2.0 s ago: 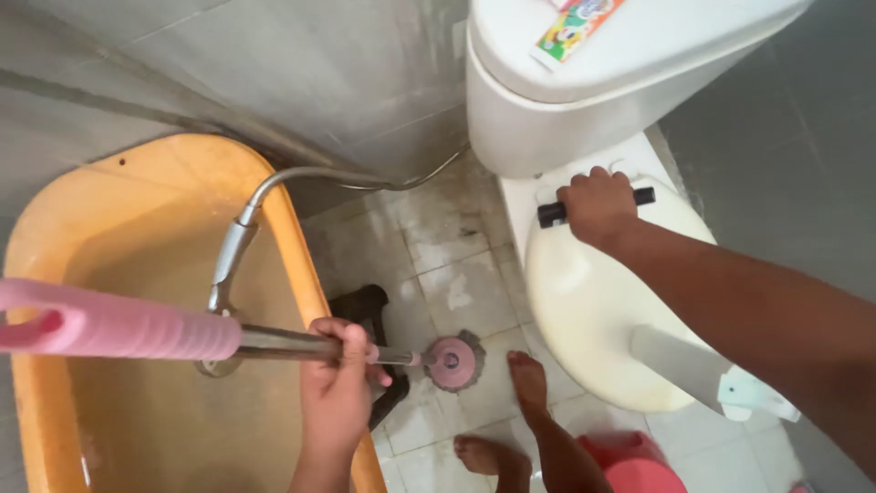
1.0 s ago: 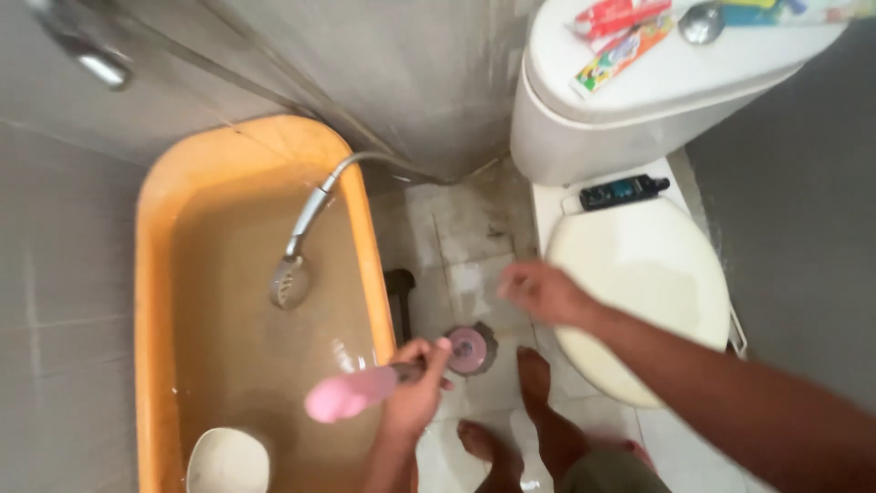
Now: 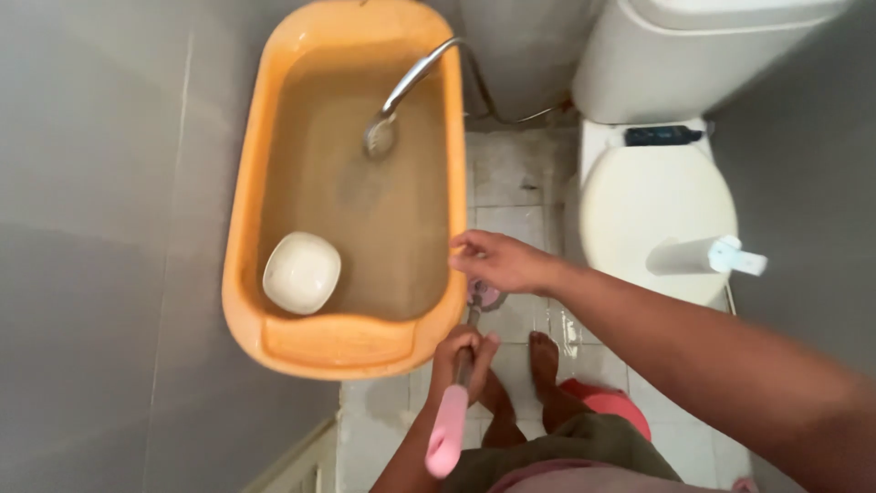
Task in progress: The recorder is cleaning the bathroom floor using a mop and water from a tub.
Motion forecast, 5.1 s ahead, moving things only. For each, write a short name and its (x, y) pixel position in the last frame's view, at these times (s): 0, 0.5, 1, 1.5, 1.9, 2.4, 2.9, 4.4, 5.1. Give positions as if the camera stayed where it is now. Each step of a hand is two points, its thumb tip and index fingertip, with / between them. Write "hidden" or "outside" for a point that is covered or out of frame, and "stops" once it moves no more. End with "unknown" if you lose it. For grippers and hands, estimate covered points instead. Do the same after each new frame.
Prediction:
spin mop with pink handle: (463, 370) (396, 445) (408, 425) (447, 389) (534, 301) (575, 211) (584, 187) (425, 389) (420, 368)
white plastic water scoop: (301, 273) (310, 281) (367, 263) (384, 260) (558, 215) outside outside (385, 227) (354, 252)
left hand: (494, 338)/(476, 357) (423, 399)/(414, 422) (437, 386)/(423, 409) (475, 358)/(462, 367) (564, 282)/(553, 286) (602, 205)/(591, 226) (614, 181)/(603, 198) (457, 359)/(444, 368) (456, 342)/(441, 353)
right hand: (455, 262)/(452, 248) (317, 283)/(343, 291) (381, 249)/(367, 239) (413, 262)/(402, 244) (610, 241)/(600, 209) outside outside (395, 257)/(394, 219) (386, 262)/(382, 234)

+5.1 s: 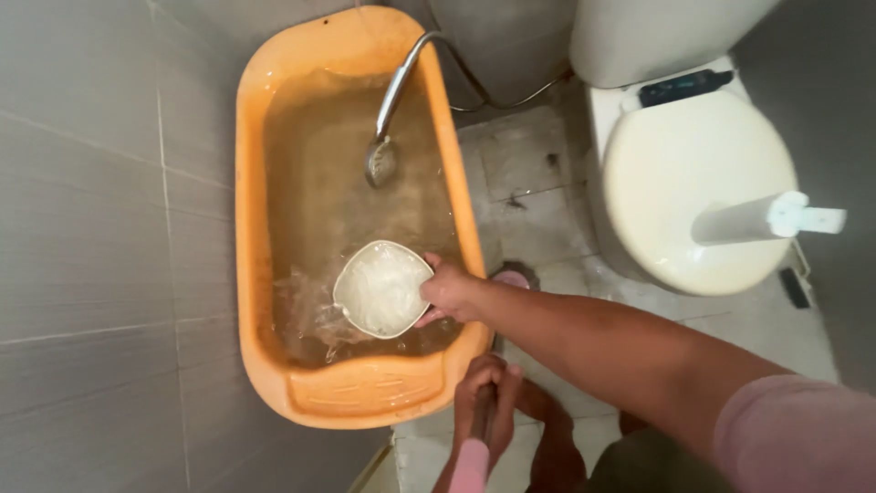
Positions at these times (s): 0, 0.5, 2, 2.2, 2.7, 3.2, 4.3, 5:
spin mop with pink handle: (483, 408) (546, 286) (571, 261) (533, 309) (485, 414) (485, 435) (567, 300) (611, 245)
white plastic water scoop: (383, 289) (705, 145) outside (714, 101) (398, 269) (396, 313) outside outside
left hand: (516, 371)/(503, 388) (581, 267)/(573, 282) (602, 241)/(598, 259) (568, 277)/(562, 302) (510, 374)/(502, 383) (495, 400)/(494, 405) (595, 287)/(592, 299) (640, 237)/(630, 257)
right hand: (420, 296)/(409, 267) (758, 184)/(749, 132) outside (739, 135)/(788, 80) (424, 285)/(414, 253) (416, 315)/(411, 307) outside outside

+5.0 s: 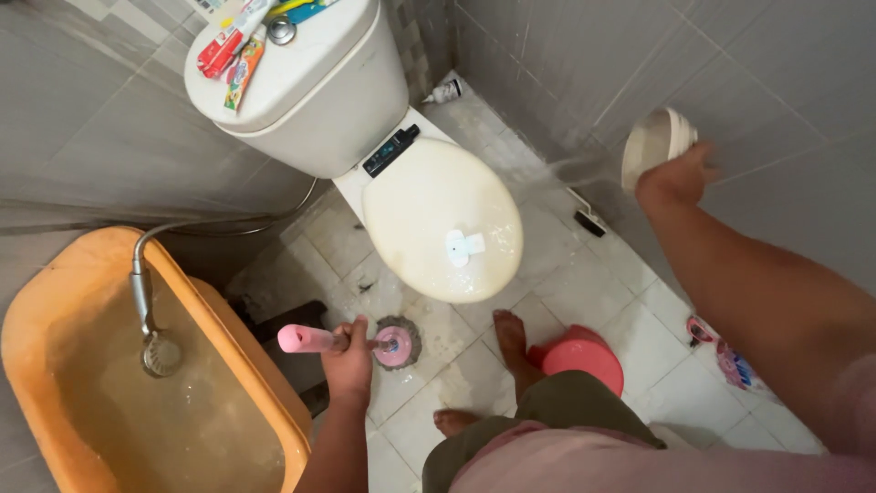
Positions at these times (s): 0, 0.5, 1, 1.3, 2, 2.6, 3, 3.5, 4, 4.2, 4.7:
spin mop with pink handle: (338, 341) (333, 367) (305, 480) outside outside outside outside outside outside outside outside
white plastic water scoop: (656, 148) (676, 108) (352, 333) (217, 395) (265, 406) (222, 448) (461, 404) (695, 397) (746, 288) (725, 330) (501, 395)
left hand: (362, 319)/(361, 340) (356, 342)/(353, 359) (322, 444)/(321, 459) (301, 487)/outside outside outside outside (438, 492)/outside (446, 486)/outside (439, 484)/outside outside
right hand: (656, 163)/(698, 144) (689, 157)/(722, 102) (380, 358)/(390, 310) (249, 399)/(232, 368) (288, 399)/(274, 389) (257, 446)/(233, 413) (486, 437)/(484, 390) (720, 413)/(730, 396) (743, 315)/(800, 287) (731, 369)/(777, 333) (528, 428)/(538, 382)

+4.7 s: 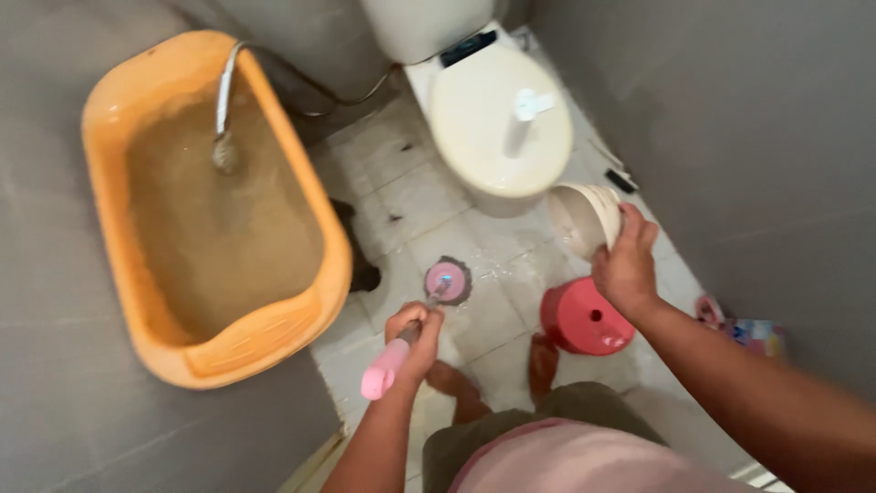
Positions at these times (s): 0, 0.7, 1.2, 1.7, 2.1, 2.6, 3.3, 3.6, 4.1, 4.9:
spin mop with pink handle: (411, 333) (314, 363) (304, 369) (317, 365) (351, 381) (369, 391) (386, 392) (398, 382) (388, 357) (321, 393)
white plastic water scoop: (584, 219) (264, 227) (290, 272) (238, 264) (395, 250) (587, 351) (562, 246) (623, 262) (484, 252) (238, 256)
left hand: (438, 312)/(422, 330) (340, 335)/(327, 354) (327, 334)/(313, 354) (340, 332)/(326, 354) (373, 362)/(360, 375) (395, 377)/(379, 388) (411, 374)/(399, 392) (422, 363)/(415, 380) (411, 343)/(404, 361) (343, 374)/(334, 388)
right hand: (605, 252)/(627, 202) (286, 236)/(278, 196) (314, 268)/(303, 231) (272, 263)/(256, 242) (424, 267)/(423, 226) (603, 372)/(624, 352) (569, 283)/(595, 245) (640, 290)/(659, 254) (500, 266)/(519, 228) (250, 281)/(245, 235)

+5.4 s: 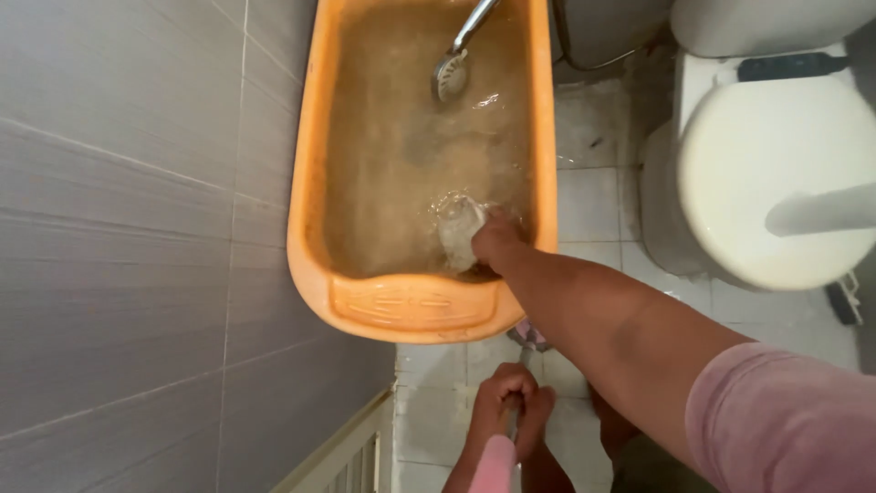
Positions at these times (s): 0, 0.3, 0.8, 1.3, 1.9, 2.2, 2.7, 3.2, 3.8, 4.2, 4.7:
spin mop with pink handle: (509, 418) (517, 410) (568, 389) (711, 343) (784, 243) (766, 235) (663, 295) (559, 389) (547, 405) (737, 473) outside
white plastic water scoop: (461, 231) (438, 228) (586, 238) outside outside outside outside (592, 248) (373, 133) stops
left hand: (543, 395)/(526, 404) (550, 392)/(534, 404) (599, 391)/(584, 398) (736, 357)/(716, 360) (817, 252)/(803, 268) (800, 240)/(786, 255) (702, 294)/(686, 311) (600, 383)/(588, 394) (596, 397)/(595, 392) (730, 454)/(738, 432) (852, 488)/(799, 470)
right hand: (476, 240)/(483, 211) (471, 239)/(468, 218) (662, 293)/(662, 237) outside outside outside outside (667, 321)/(714, 265) (521, 364)/(506, 333) outside outside

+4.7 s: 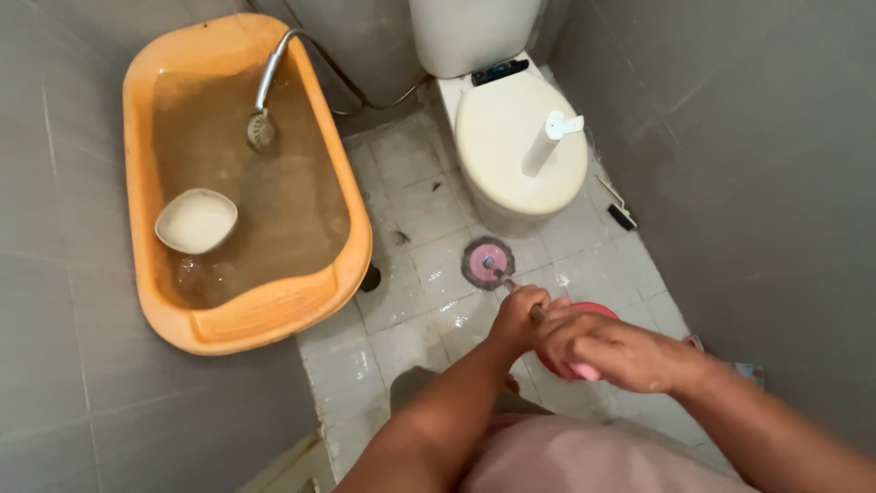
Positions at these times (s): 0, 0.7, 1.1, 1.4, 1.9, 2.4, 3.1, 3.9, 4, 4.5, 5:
spin mop with pink handle: (537, 312) (474, 222) (471, 219) (477, 229) (457, 214) (453, 198) (441, 190) (432, 180) (460, 231) (436, 198) (496, 252)
left hand: (565, 310)/(536, 314) (505, 253)/(510, 244) (516, 274)/(511, 264) (534, 284)/(529, 277) (496, 264)/(497, 261) (487, 245)/(496, 245) (468, 231)/(481, 232) (474, 214)/(477, 216) (502, 270)/(508, 271) (485, 238)/(493, 239) (534, 294)/(538, 293)
right hand: (570, 354)/(580, 371) (518, 286)/(523, 271) (521, 288)/(527, 263) (519, 262)/(530, 272) (490, 247)/(498, 254) (476, 230)/(486, 237) (472, 224)/(479, 231) (468, 215)/(480, 216) (476, 223)/(487, 224) (488, 224)/(496, 223) unknown

